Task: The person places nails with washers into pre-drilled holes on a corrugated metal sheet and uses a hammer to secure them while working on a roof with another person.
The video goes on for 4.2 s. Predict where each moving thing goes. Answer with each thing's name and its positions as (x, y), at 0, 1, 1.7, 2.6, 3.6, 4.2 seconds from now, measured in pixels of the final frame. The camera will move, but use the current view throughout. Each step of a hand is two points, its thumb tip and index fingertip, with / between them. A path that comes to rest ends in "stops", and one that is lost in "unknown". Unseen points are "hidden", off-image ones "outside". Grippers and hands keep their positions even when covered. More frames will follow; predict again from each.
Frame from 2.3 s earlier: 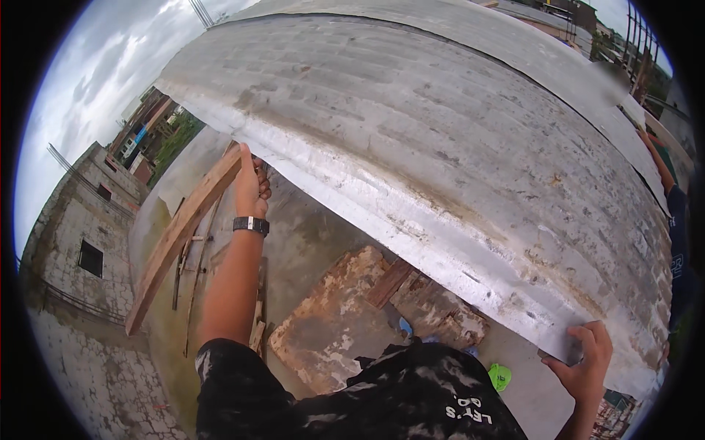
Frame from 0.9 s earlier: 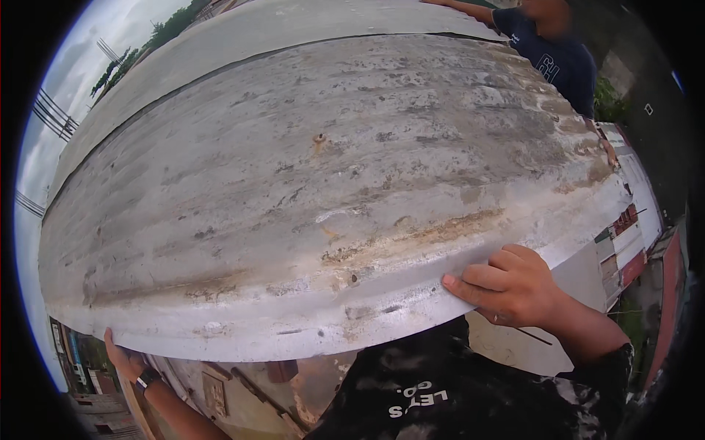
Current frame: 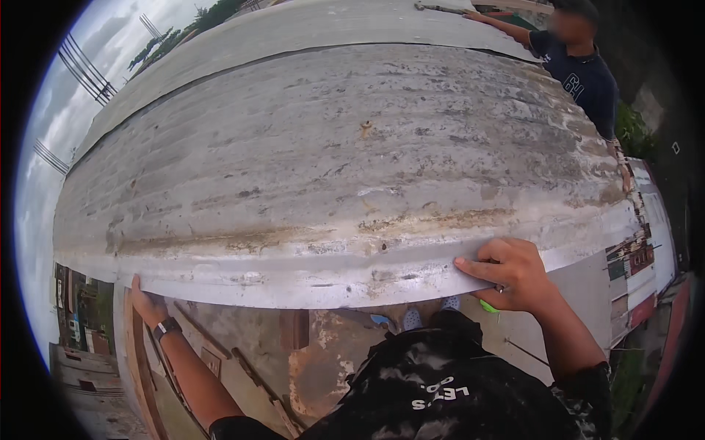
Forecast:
weathered corrugated metal sheet: (347, 176) (309, 177) (306, 179) (313, 175) (306, 181) (311, 177)
left hand: (136, 271)/(143, 268) (134, 263)/(138, 265) (131, 263)/(136, 273) (135, 262)/(141, 273) (123, 263)/(127, 276) (128, 258)/(131, 269)
right hand: (477, 289)/(463, 263) (487, 279)/(468, 256) (489, 275)/(472, 256) (490, 278)/(477, 262) (494, 278)/(477, 264) (489, 277)/(474, 261)

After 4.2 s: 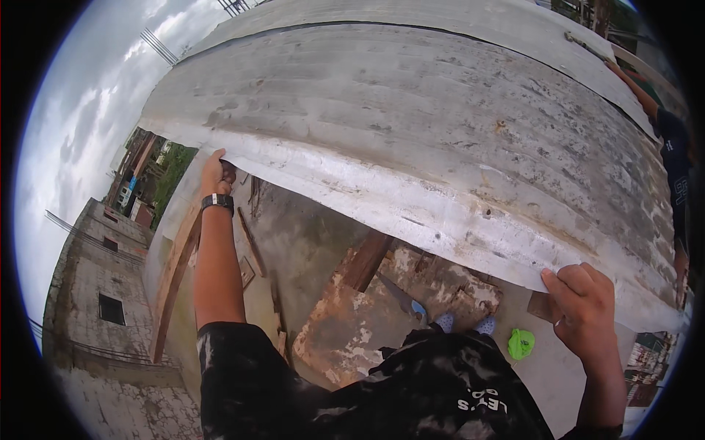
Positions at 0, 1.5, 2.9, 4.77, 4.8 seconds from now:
bunch of roofing nails: hidden (399, 48) (466, 86) hidden hidden
roofing nail with washer head: hidden (539, 316) (537, 126) hidden hidden
weathered corrugated metal sheet: (430, 148) (484, 159) stops
left hand: (222, 145)/(220, 155) (432, 45)/(387, 48) (487, 88)/(461, 89) (490, 79)/(461, 80) (489, 78)/(461, 80)
right hand: (551, 298)/(547, 274) (526, 306)/(532, 277) (532, 122)/(531, 123) (630, 270)/(627, 268) (631, 270)/(628, 268)

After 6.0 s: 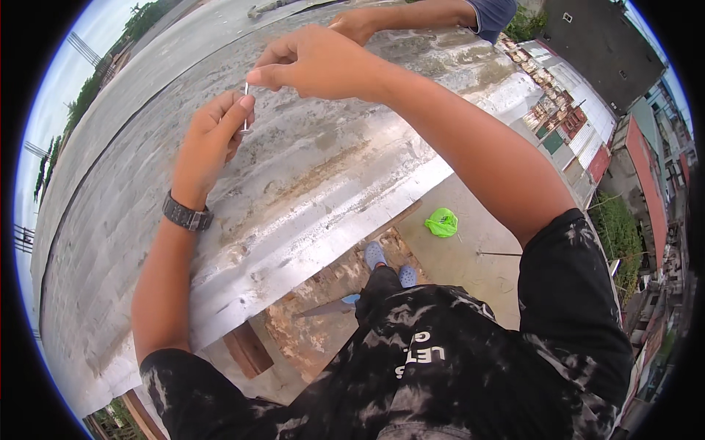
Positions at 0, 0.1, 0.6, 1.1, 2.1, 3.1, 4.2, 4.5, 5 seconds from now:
bunch of roofing nails: (239, 128) (225, 128) (228, 133) (233, 139) (209, 148) (215, 134) (203, 126) (205, 136) (194, 132)
roofing nail with washer head: (246, 104) (238, 94) (240, 100) (247, 82) (211, 132) (235, 122) (237, 132) (234, 137) (208, 92)
left hand: (247, 93)/(245, 113) (237, 89)/(237, 109) (233, 90)/(243, 117) (221, 81)/(247, 113) (203, 84)/(219, 114) (221, 97)/(231, 114) (233, 119)/(225, 130) (231, 127)/(221, 136) (205, 94)/(212, 105)
right hand: (259, 74)/(270, 72) (284, 26)/(293, 23) (253, 135)/(251, 113) (234, 55)/(253, 56) (227, 62)/(250, 67) (273, 99)/(282, 98) (386, 108)/(392, 75) stops

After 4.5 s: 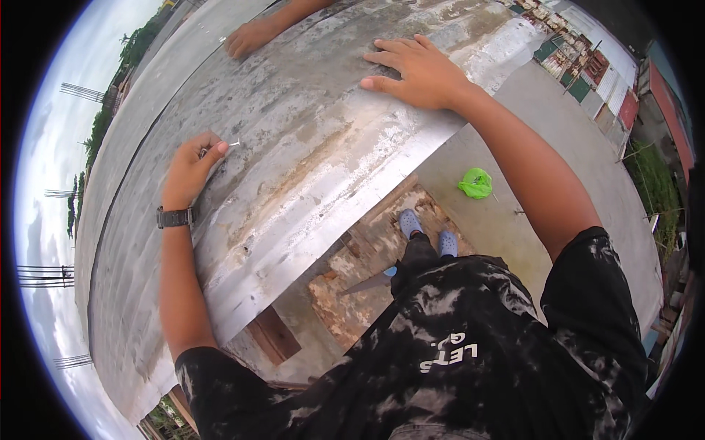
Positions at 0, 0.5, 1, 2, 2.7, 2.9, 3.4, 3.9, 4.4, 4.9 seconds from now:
bunch of roofing nails: (204, 152) (193, 151) (192, 142) (214, 140) stops
roofing nail with washer head: (230, 145) (195, 114) (205, 127) (228, 126) (230, 127) (229, 126) (226, 123) stops
left hand: (225, 138)/(220, 147) (193, 116)/(203, 123) (204, 117)/(209, 127) (236, 128)/(233, 139) (237, 129)/(231, 141) (238, 129)/(231, 141) (234, 125)/(229, 136) (232, 124)/(235, 130) stops

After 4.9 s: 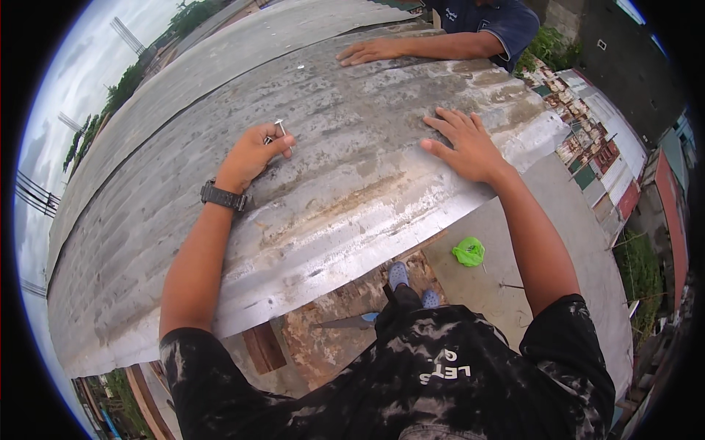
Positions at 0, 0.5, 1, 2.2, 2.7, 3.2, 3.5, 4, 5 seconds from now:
claw hammer with wrapped handle: (317, 23) (317, 23) (317, 23) (351, 86) (402, 18) (556, 93) (577, 140) (564, 120) (366, 74)
bunch of roofing nails: (269, 140) (269, 140) (268, 139) (261, 140) (310, 97) (315, 101) (316, 103) (321, 104) (328, 101)
roofing nail with washer head: (282, 129) (283, 129) (282, 130) (269, 124) (320, 85) (324, 89) (327, 92) (331, 95) (341, 91)
left hand: (294, 135)/(290, 142) (293, 136)/(288, 142) (293, 135)/(290, 141) (291, 131)/(287, 137) (335, 96)/(328, 104) (336, 100)/(326, 108) (341, 100)/(331, 106) stops

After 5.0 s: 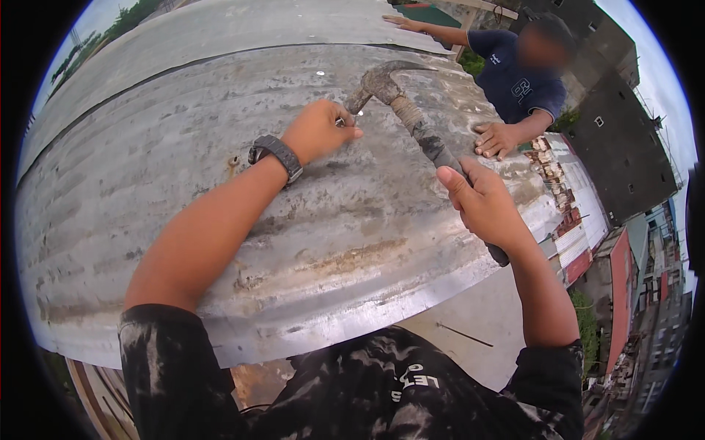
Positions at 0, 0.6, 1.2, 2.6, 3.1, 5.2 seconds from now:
claw hammer with wrapped handle: (427, 143) (440, 141) (467, 136) (445, 152) (473, 134) (612, 133)
bunch of roofing nails: (340, 122) (339, 122) (336, 123) (334, 124) (336, 126) (289, 94)
roofing nail with washer head: (359, 115) (356, 115) (353, 117) (353, 118) (351, 124) (354, 130)
left hand: (359, 129)/(343, 131) (360, 132)/(344, 131) (359, 133)/(343, 130) (353, 137)/(340, 135) (351, 140)/(339, 135) (310, 91)/(308, 101)
right hand: (439, 167)/(456, 190) (443, 170)/(459, 185) (459, 161)/(474, 176) (445, 165)/(464, 171) (459, 157)/(470, 168) (637, 101)/(599, 82)

